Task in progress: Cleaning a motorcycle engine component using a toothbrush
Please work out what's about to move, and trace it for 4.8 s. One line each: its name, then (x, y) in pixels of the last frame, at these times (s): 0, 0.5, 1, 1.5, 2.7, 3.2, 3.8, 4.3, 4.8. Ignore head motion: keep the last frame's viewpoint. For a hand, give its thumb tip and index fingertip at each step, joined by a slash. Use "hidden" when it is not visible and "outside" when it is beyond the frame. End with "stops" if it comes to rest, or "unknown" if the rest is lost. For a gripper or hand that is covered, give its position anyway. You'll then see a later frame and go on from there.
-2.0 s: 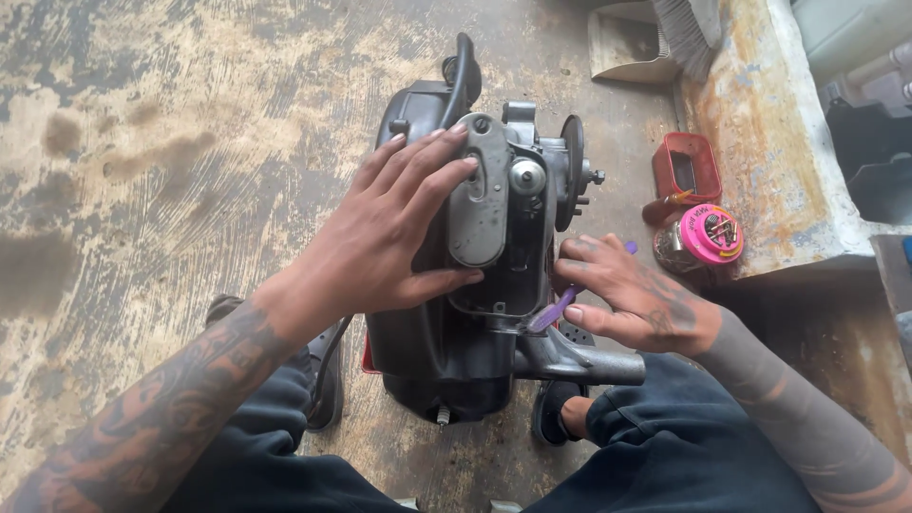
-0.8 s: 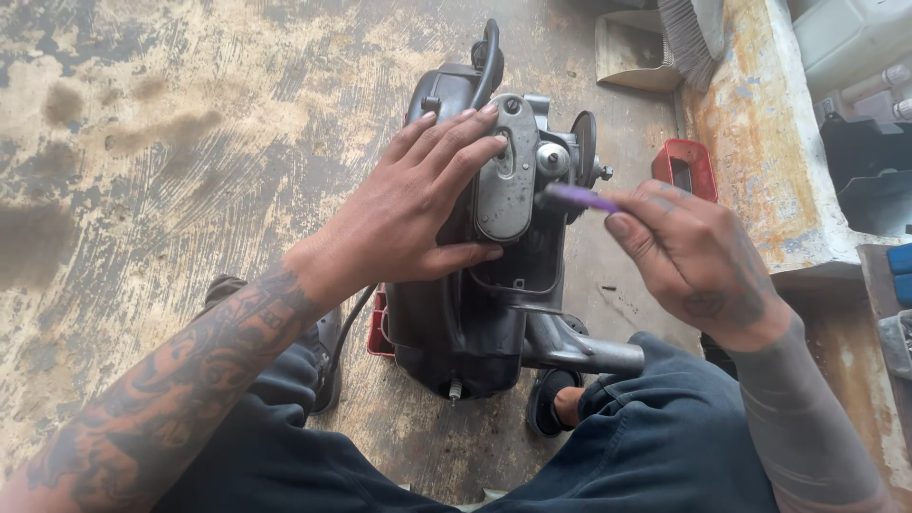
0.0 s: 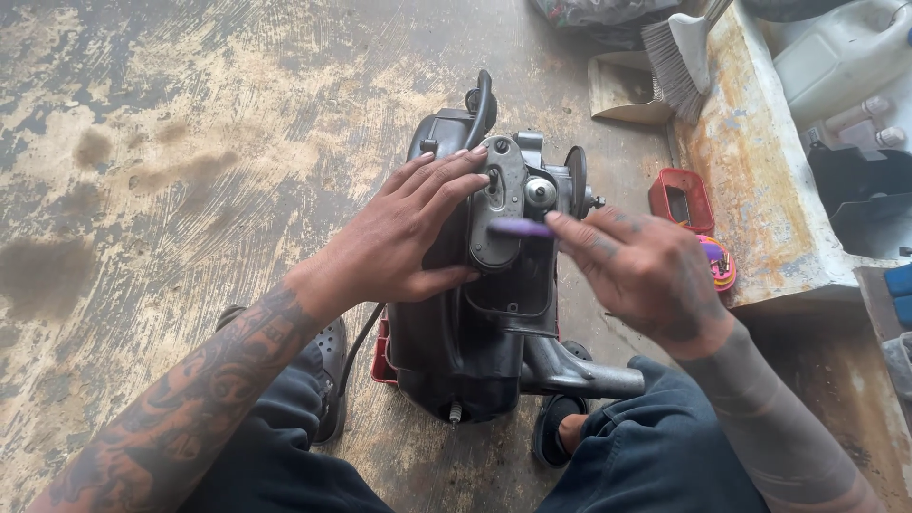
purple toothbrush: (544, 229) (548, 223) (526, 245) (553, 204) (524, 264) (534, 244) (555, 214) (551, 229) (574, 270)
right hand: (568, 242)/(549, 219) (571, 238)/(556, 209) (558, 250)/(537, 220) (573, 223)/(557, 191) (556, 267)/(531, 244) (562, 254)/(535, 231) (576, 221)/(564, 199) (572, 240)/(558, 213) (590, 277)/(571, 260)

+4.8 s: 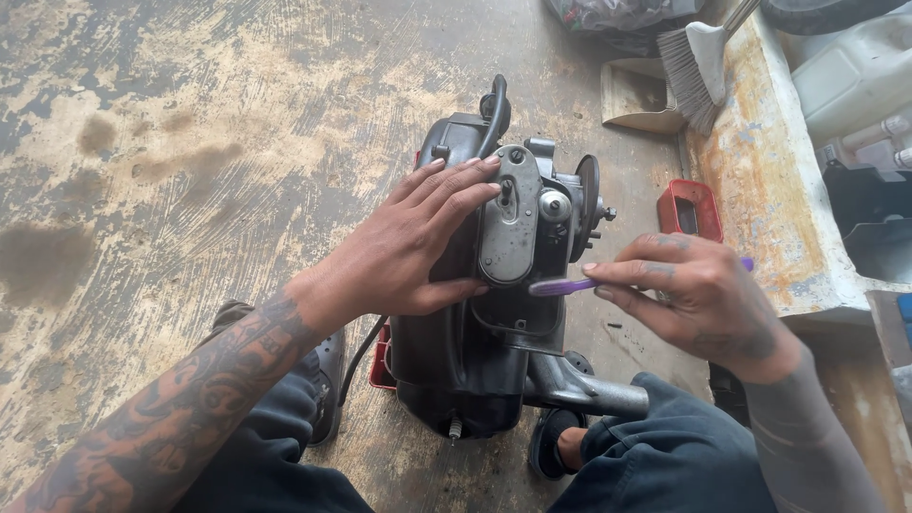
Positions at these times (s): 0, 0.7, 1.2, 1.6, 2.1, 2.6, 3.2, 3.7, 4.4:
purple toothbrush: (590, 284) (608, 274) (611, 281) (622, 291) (593, 321) (600, 310) (604, 305) (610, 305) (597, 306)
right hand: (606, 292)/(588, 274) (627, 297)/(608, 275) (631, 299)/(612, 279) (641, 311)/(620, 292) (614, 333)/(592, 317) (618, 327)/(596, 310) (622, 319)/(603, 299) (628, 316)/(608, 298) (615, 315)/(599, 303)

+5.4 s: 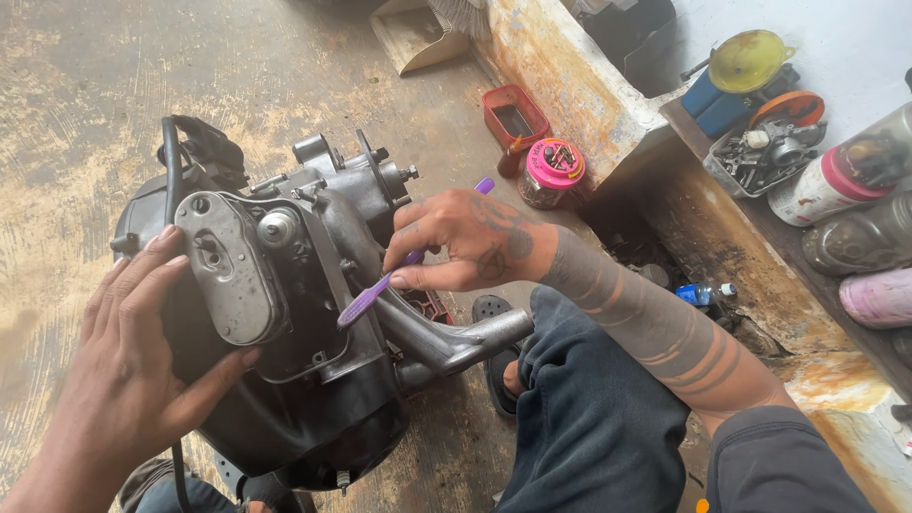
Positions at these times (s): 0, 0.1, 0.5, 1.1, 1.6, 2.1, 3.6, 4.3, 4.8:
purple toothbrush: (388, 279) (390, 272) (384, 301) (398, 286) (387, 315) (392, 291) (392, 296) (386, 316) (389, 292)
right hand: (404, 282)/(397, 278) (405, 273)/(404, 268) (400, 304)/(392, 298) (405, 296)/(400, 292) (397, 320)/(389, 315) (401, 304)/(395, 297) (399, 311)/(394, 305) (395, 320)/(389, 313) (400, 307)/(391, 299)

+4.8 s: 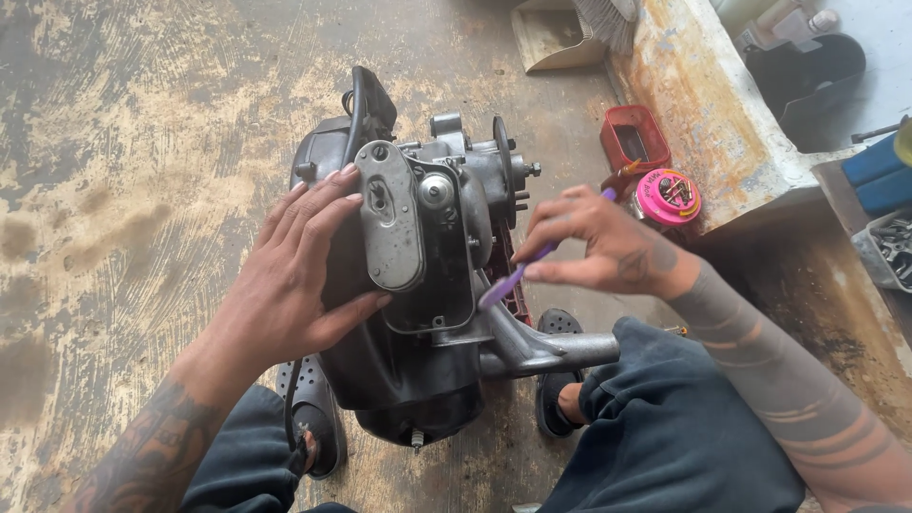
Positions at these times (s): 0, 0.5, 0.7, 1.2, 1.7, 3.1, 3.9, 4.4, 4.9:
purple toothbrush: (520, 269) (506, 312) (479, 334) (522, 312) (528, 292) (534, 236) (538, 216) (522, 258) (530, 220)
right hand: (528, 287)/(519, 277) (517, 318)/(511, 305) (493, 337)/(490, 324) (537, 321)/(529, 314) (538, 300)/(528, 289) (539, 249)/(530, 244) (537, 232)/(527, 225) (529, 260)/(517, 253) (533, 232)/(522, 227)

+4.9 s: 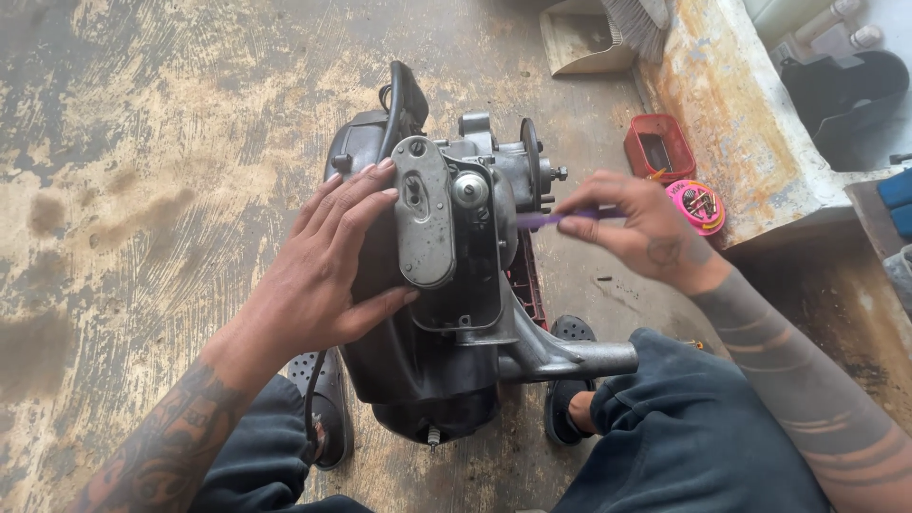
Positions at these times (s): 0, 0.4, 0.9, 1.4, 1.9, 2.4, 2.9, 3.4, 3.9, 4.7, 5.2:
purple toothbrush: (560, 218) (559, 219) (554, 225) (544, 264) (557, 224) (577, 190) (542, 216) (562, 197) (562, 220) (634, 208) (691, 262)
left hand: (416, 292)/(395, 193) (415, 294)/(395, 197) (412, 298)/(396, 202) (414, 295)/(397, 201) (414, 293)/(398, 200) (413, 294)/(400, 200) (412, 293)/(399, 202) (415, 292)/(400, 201) (414, 289)/(402, 209) (276, 332)/(264, 288) (271, 314)/(244, 243)
right hand: (562, 230)/(551, 225) (563, 234)/(552, 231) (560, 240)/(549, 236) (549, 266)/(536, 261) (560, 238)/(547, 229) (572, 207)/(566, 193) (552, 219)/(545, 204) (568, 213)/(560, 194) (572, 236)/(558, 219) (644, 226)/(631, 205) (697, 295)/(688, 259)

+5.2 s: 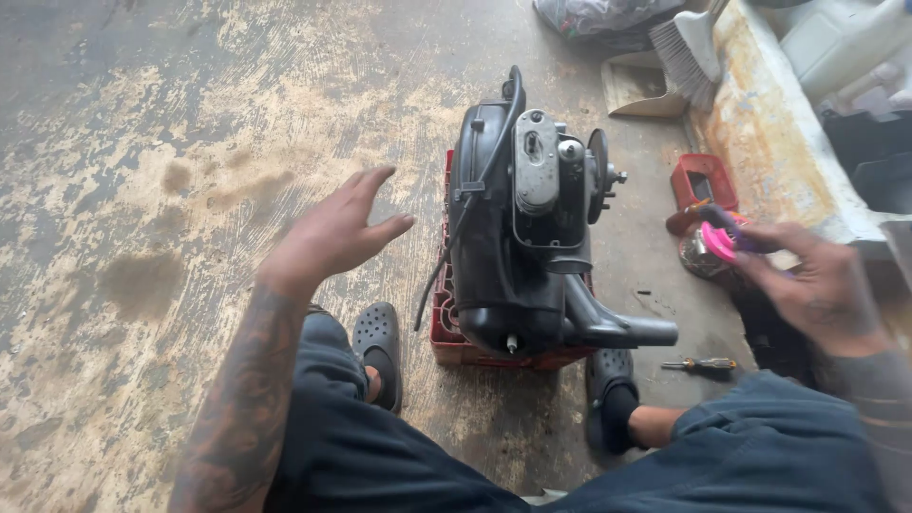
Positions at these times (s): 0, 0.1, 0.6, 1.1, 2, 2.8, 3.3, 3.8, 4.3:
purple toothbrush: (742, 237) (718, 255) (675, 243) (634, 261) (623, 264) (611, 273) (633, 254) (620, 272) (611, 279)
left hand: (407, 222)/(391, 172) (439, 230)/(430, 171) (543, 307)/(560, 264) (547, 288)/(550, 242) (536, 289)/(544, 256) stops
right hand: (744, 265)/(740, 234) (710, 275)/(709, 247) (664, 251)/(668, 240) (629, 273)/(630, 252) (620, 273)/(617, 253) (617, 276)/(614, 255) (621, 268)/(623, 247) (612, 280)/(612, 260) (613, 283)/(610, 261)

